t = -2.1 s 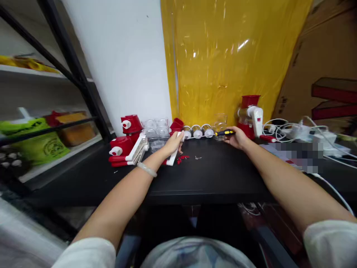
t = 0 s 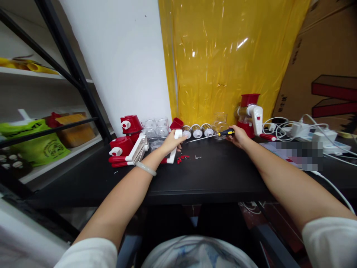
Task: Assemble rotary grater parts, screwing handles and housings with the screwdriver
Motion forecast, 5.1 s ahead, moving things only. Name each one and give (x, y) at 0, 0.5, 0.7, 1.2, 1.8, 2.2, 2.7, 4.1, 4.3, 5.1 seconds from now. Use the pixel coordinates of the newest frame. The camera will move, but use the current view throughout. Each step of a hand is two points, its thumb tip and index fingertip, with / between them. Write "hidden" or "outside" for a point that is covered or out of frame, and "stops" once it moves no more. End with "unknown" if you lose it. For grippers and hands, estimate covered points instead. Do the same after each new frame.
white grater crank handle: (175, 147) (176, 147) (176, 148) (174, 151) (173, 128) (170, 128) (169, 127) (173, 146) stops
black and yellow screwdriver: (216, 135) (216, 135) (216, 135) (216, 135) (215, 122) (213, 124) (213, 121) (210, 127) stops
left hand: (188, 136)/(181, 135) (189, 146)/(185, 136) (189, 148)/(186, 138) (186, 154)/(184, 146) (181, 127)/(172, 121) (185, 130)/(168, 121) (178, 128)/(168, 121) (179, 140)/(177, 134) stops
right hand: (228, 126)/(231, 128) (228, 125)/(230, 128) (229, 125)/(231, 127) (228, 125)/(231, 127) (233, 113)/(235, 118) (232, 111)/(234, 118) (231, 111)/(235, 115) (224, 118)/(227, 123) (225, 118)/(227, 126) (221, 120)/(223, 125)

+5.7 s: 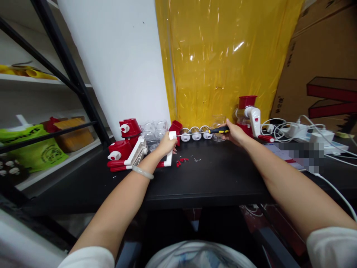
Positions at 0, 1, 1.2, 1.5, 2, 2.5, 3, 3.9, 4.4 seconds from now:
white grater crank handle: (171, 149) (170, 149) (170, 149) (170, 150) (172, 150) (171, 148) (170, 146) (167, 133) (169, 132)
black and yellow screwdriver: (208, 132) (208, 133) (209, 133) (209, 134) (208, 134) (210, 139) (207, 134) (215, 129) (212, 129)
left hand: (177, 143)/(176, 137) (177, 143)/(176, 134) (177, 144)/(176, 135) (178, 145)/(178, 138) (178, 144)/(177, 138) (178, 142)/(177, 132) (175, 140)/(173, 131) (175, 131)/(167, 123) (174, 136)/(172, 124)

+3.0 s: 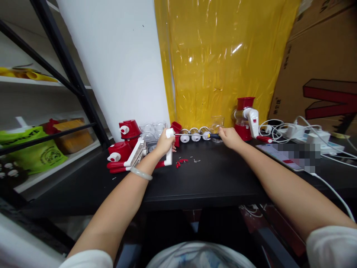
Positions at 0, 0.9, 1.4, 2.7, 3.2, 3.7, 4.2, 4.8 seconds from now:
white grater crank handle: (170, 147) (167, 135) (169, 133) (171, 145) (170, 145) (170, 145) (169, 151) (169, 153)
black and yellow screwdriver: (206, 136) (214, 130) (211, 130) (210, 136) (209, 134) stops
left hand: (174, 141)/(173, 132) (174, 132)/(166, 125) (173, 137)/(172, 125) (177, 143)/(176, 132) (177, 144)/(176, 132) (177, 144)/(175, 133) (178, 146)/(176, 135) (178, 149)/(177, 140)
right hand: (219, 129)/(223, 138) (231, 123)/(232, 131) (228, 115)/(224, 124) (221, 128)/(223, 136) (222, 126)/(224, 134) (224, 124)/(225, 133) (225, 124)/(226, 132) (221, 125)/(223, 130)

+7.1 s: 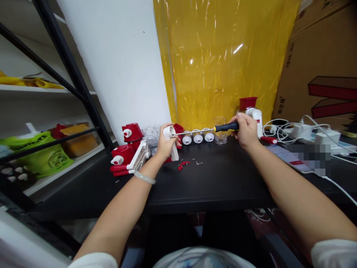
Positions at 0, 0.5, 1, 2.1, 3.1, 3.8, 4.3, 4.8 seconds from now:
white grater crank handle: (172, 141) (166, 137) (167, 137) (171, 136) (170, 147) (178, 144) (176, 142) (173, 142)
black and yellow screwdriver: (212, 130) (216, 130) (217, 130) (212, 133) (210, 135) (216, 143) (213, 140) (212, 135)
left hand: (178, 137)/(172, 125) (177, 134)/(165, 128) (177, 135)/(165, 129) (173, 140)/(173, 127) (176, 146)/(177, 134) (180, 146)/(184, 135) (178, 144)/(181, 132) (176, 142)/(177, 131)
right hand: (237, 113)/(232, 123) (248, 112)/(238, 122) (249, 112)/(239, 122) (226, 124)/(228, 132) (226, 127)/(228, 137) (221, 135)/(224, 145) (224, 131)/(225, 143) (229, 125)/(225, 135)

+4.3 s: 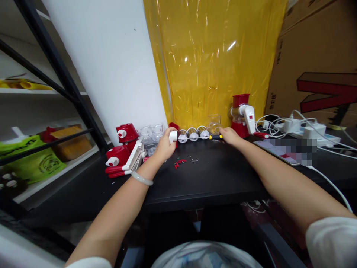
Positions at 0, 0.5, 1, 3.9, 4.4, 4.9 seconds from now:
black and yellow screwdriver: (208, 138) (207, 133) (209, 130) hidden (205, 128) (203, 127)
left hand: (173, 143)/(176, 131) (172, 141)/(172, 130) (174, 141)/(174, 130) (172, 142)/(173, 131) (170, 140)/(168, 129) (169, 138)/(166, 128)
right hand: (218, 128)/(220, 140) (223, 122)/(219, 132) (220, 117)/(222, 121) unknown

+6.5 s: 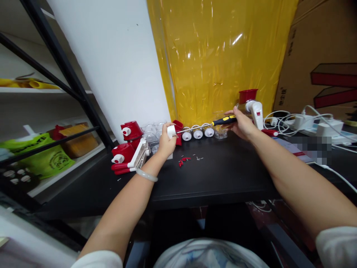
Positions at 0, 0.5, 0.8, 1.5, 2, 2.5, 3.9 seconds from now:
right hand: (230, 109)/(228, 116) (223, 116)/(224, 121) (224, 120)/(226, 119) (222, 120)/(226, 128) (221, 121)/(224, 122) (222, 118)/(225, 128) (222, 121)/(223, 126)

